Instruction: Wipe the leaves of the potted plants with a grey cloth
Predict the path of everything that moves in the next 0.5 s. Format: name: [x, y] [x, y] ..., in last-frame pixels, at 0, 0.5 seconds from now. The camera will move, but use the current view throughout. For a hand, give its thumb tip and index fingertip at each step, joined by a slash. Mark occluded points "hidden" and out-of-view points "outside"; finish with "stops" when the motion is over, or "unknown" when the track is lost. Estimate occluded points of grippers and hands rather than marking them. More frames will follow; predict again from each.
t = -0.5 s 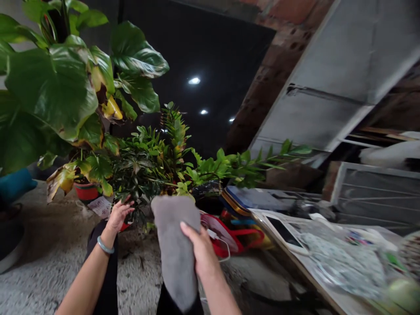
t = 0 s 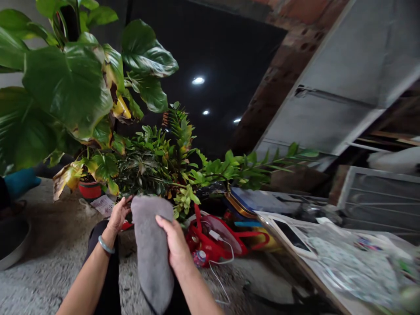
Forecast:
right hand: [156, 217]/[154, 214] [150, 211]/[149, 213]

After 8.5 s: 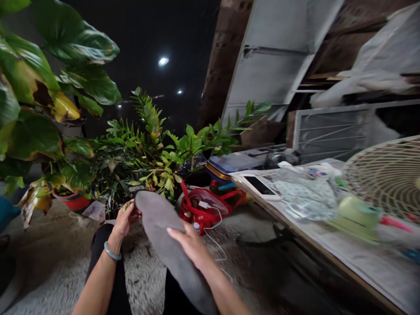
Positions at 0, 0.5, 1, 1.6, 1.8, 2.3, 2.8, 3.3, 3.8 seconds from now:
grey cloth: [172, 246] [164, 224] [162, 237] [158, 252] [155, 253] [138, 232] [121, 213] [130, 203] [111, 196]
left hand: [134, 205]/[136, 200] [133, 205]/[134, 202] [130, 204]/[131, 201] [119, 210]/[116, 207] [110, 209]/[106, 209] [111, 204]/[114, 199] [104, 200]/[112, 199] stops
right hand: [167, 225]/[164, 217] [160, 207]/[155, 197] unknown

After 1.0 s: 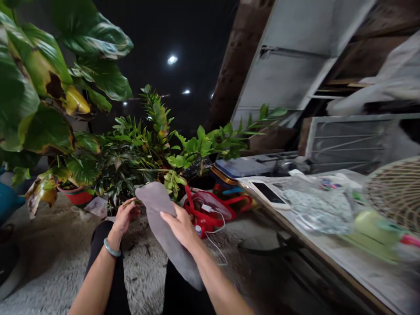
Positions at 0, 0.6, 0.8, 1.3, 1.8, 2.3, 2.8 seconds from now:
grey cloth: [168, 238] [163, 252] [160, 253] [143, 231] [127, 210] [136, 201] [118, 193]
left hand: [135, 202]/[136, 199] [124, 207]/[120, 204] [114, 205]/[110, 205] [116, 201]/[119, 196] [109, 196]/[117, 196] stops

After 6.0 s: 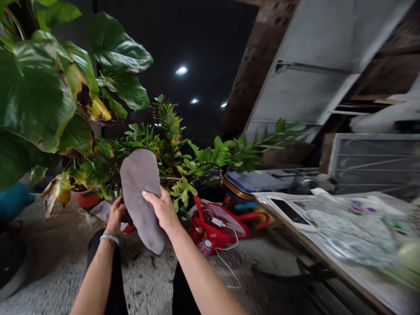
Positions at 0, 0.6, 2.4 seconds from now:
grey cloth: [142, 199] [155, 224] [154, 233]
right hand: [143, 194]/[143, 189] [156, 201]/[156, 203] [151, 211]/[152, 207]

